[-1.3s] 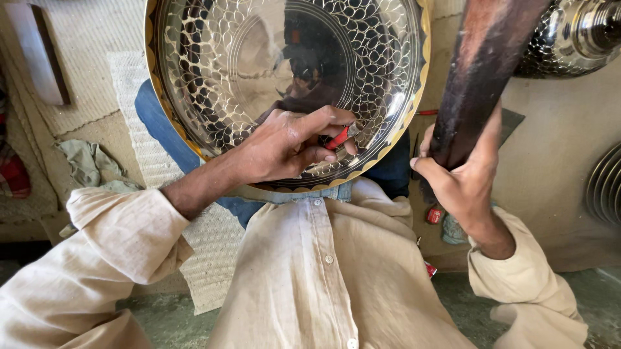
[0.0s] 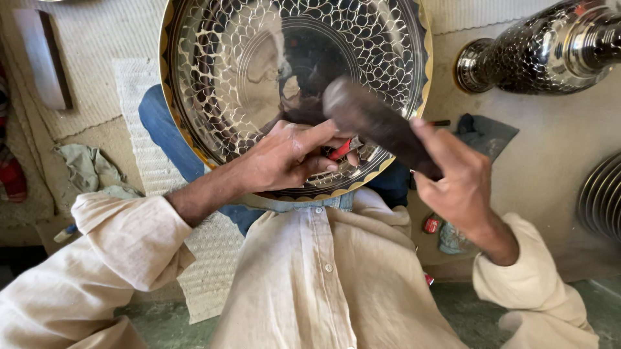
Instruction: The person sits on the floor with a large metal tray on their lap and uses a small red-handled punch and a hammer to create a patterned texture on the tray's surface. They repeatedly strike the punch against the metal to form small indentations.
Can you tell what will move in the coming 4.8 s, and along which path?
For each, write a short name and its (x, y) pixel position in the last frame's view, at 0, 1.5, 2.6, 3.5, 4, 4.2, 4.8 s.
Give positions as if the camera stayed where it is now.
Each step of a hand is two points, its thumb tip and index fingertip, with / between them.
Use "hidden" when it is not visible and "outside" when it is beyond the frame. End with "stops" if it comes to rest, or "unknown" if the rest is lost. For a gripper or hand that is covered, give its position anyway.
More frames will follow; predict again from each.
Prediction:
dark wooden mallet stick: (383, 126) (536, 183) (429, 110) (481, 98) (390, 135) (399, 131) (505, 105)
left hand: (340, 167)/(360, 130) (333, 160)/(348, 124) (339, 161)/(354, 126) (336, 159)/(357, 127) (334, 162)/(358, 128) (334, 162)/(358, 129) (334, 156)/(350, 122)
right hand: (419, 164)/(417, 121) (461, 167)/(563, 141) (423, 166)/(458, 104) (429, 166)/(457, 117) (431, 169)/(452, 119) (430, 170)/(444, 124) (457, 152)/(545, 116)

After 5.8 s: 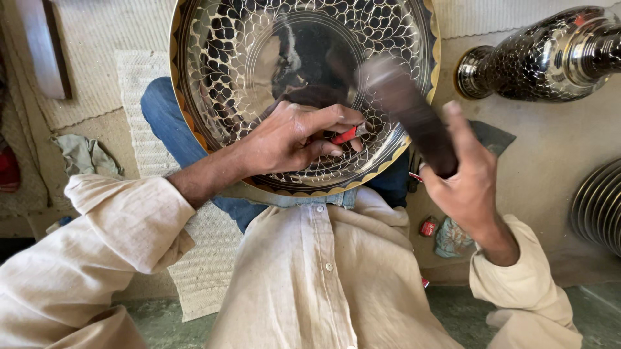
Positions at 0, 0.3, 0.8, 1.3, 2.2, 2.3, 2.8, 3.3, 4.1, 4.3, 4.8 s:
dark wooden mallet stick: (412, 114) (477, 95) (392, 131) (431, 129) (418, 145) (490, 137) (448, 128) (390, 133) (530, 139) (486, 143) (410, 129)
left hand: (341, 154)/(359, 116) (340, 151)/(362, 116) (337, 153)/(361, 126) (340, 156)/(364, 124) (341, 161)/(369, 132) (341, 162)/(369, 133) (339, 159)/(367, 133) (337, 159)/(368, 130) (340, 158)/(365, 129) (341, 158)/(367, 130) (342, 156)/(370, 126)
right hand: (424, 162)/(450, 101) (427, 165)/(454, 120) (428, 167)/(453, 116) (426, 173)/(461, 122) (420, 189)/(464, 147) (415, 185)/(472, 141) (415, 177)/(444, 128) (423, 172)/(455, 132) (445, 167)/(549, 146) (420, 178)/(474, 150) (417, 171)/(452, 123)

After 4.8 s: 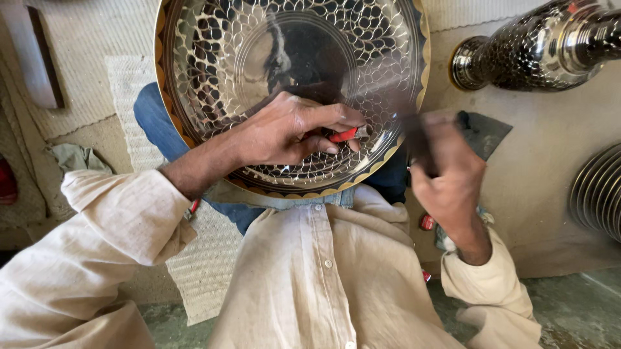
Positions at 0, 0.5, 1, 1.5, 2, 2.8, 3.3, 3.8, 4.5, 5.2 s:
red-handled metal punch: (344, 136) (341, 137) (343, 136) (344, 133) (342, 134) (316, 98) (320, 96) (322, 96) (325, 99) (328, 104)
dark wooden mallet stick: (403, 121) (385, 123) (408, 113) (460, 110) (387, 122) (486, 72) (523, 61) (442, 55) (411, 57) (376, 76)
left hand: (336, 151)/(362, 119) (333, 149)/(365, 116) (335, 149)/(361, 118) (335, 150)/(361, 119) (332, 144)/(355, 118) (323, 112)/(313, 80) (324, 116)/(316, 77) (325, 116)/(320, 75) (325, 117)/(328, 75) (326, 120)/(335, 80)
right hand: (412, 163)/(444, 112) (421, 152)/(477, 114) (424, 159)/(449, 119) (423, 157)/(465, 106) (427, 161)/(447, 112) (427, 129)/(460, 95) (455, 105)/(516, 28) (434, 96)/(438, 41) (431, 108)/(419, 46) (434, 104)/(445, 44)

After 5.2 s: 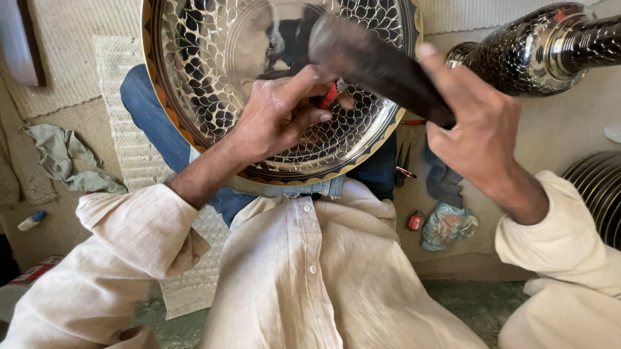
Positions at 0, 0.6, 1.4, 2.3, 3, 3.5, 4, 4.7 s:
dark wooden mallet stick: (380, 70) (389, 76) (400, 71) (428, 59) (369, 76) (411, 62) (473, 63) (409, 57)
left hand: (328, 112)/(340, 71) (329, 115)/(342, 78) (319, 113)/(327, 72) (322, 113)/(328, 74) (322, 115)/(332, 81) (324, 118)/(333, 81) (325, 121)/(334, 88) (326, 120)/(337, 86)
right hand: (435, 102)/(452, 41) (439, 114)/(451, 45) (454, 102)/(459, 57) (429, 116)/(423, 55) (422, 108)/(439, 48) (418, 116)/(448, 54) (427, 117)/(486, 48) (426, 119)/(442, 59)

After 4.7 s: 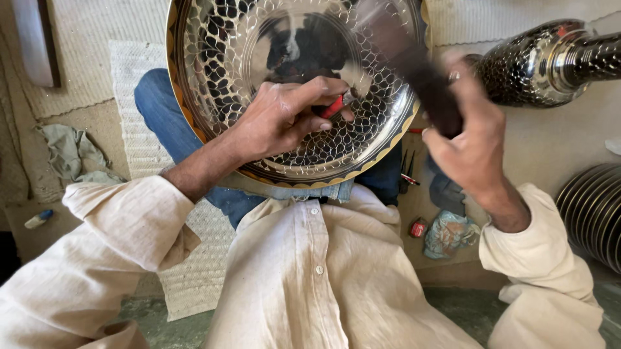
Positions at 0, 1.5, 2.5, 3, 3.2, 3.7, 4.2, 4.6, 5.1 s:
red-handled metal punch: (334, 107) (322, 150) outside outside outside (139, 14) (144, 40) (148, 60) (320, 124)
dark wooden mallet stick: (415, 66) (453, 125) (422, 176) (408, 199) (408, 199) (408, 199) (408, 199) (405, 195) (438, 177)
large round patterned metal tray: (299, 56) (299, 56) (299, 53) (299, 59) (293, 53) (302, 63) (304, 67) (318, 58) (318, 58)
braided rope: hidden hidden hidden hidden hidden outside (312, 9) (327, 20) (327, 20)
left hand: (333, 125)/(346, 92) (331, 158)/(341, 138) outside outside outside (161, 10)/(165, 23) (205, 63)/(211, 52) (152, 64)/(157, 47) (335, 144)/(323, 111)
right hand: (429, 126)/(447, 69) (428, 147)/(444, 125) (420, 65)/(425, 39) outside (443, 4)/outside (417, 73)/(419, 71) (414, 93)/(417, 89) (424, 157)/(427, 135) (422, 194)/(427, 177)

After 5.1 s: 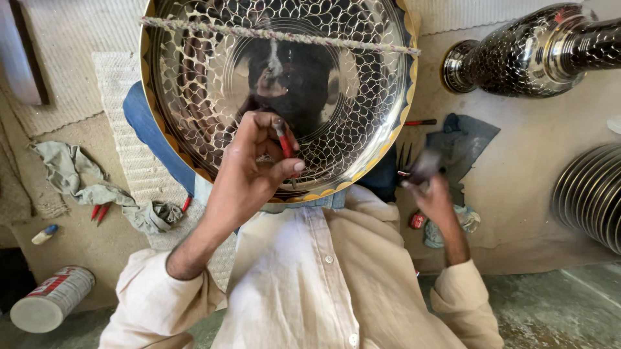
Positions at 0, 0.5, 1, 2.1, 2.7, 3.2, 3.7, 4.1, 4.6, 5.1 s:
dark wooden mallet stick: (424, 170) (485, 119) (419, 116) (428, 107) (351, 130) (370, 89) (350, 105) (365, 92) (358, 100) (369, 90)
left hand: (303, 160)/(286, 129) (301, 164)/(296, 129) (291, 167)/(282, 125) (292, 171)/(290, 128) stops
right hand: (411, 184)/(415, 166) (431, 193)/(464, 143) (400, 192)/(413, 142) (404, 160)/(437, 88) (410, 169)/(380, 114) (404, 156)/(384, 94) (410, 162)/(391, 91) (408, 159)/(394, 83) (409, 158)/(388, 92) (410, 160)/(384, 90)

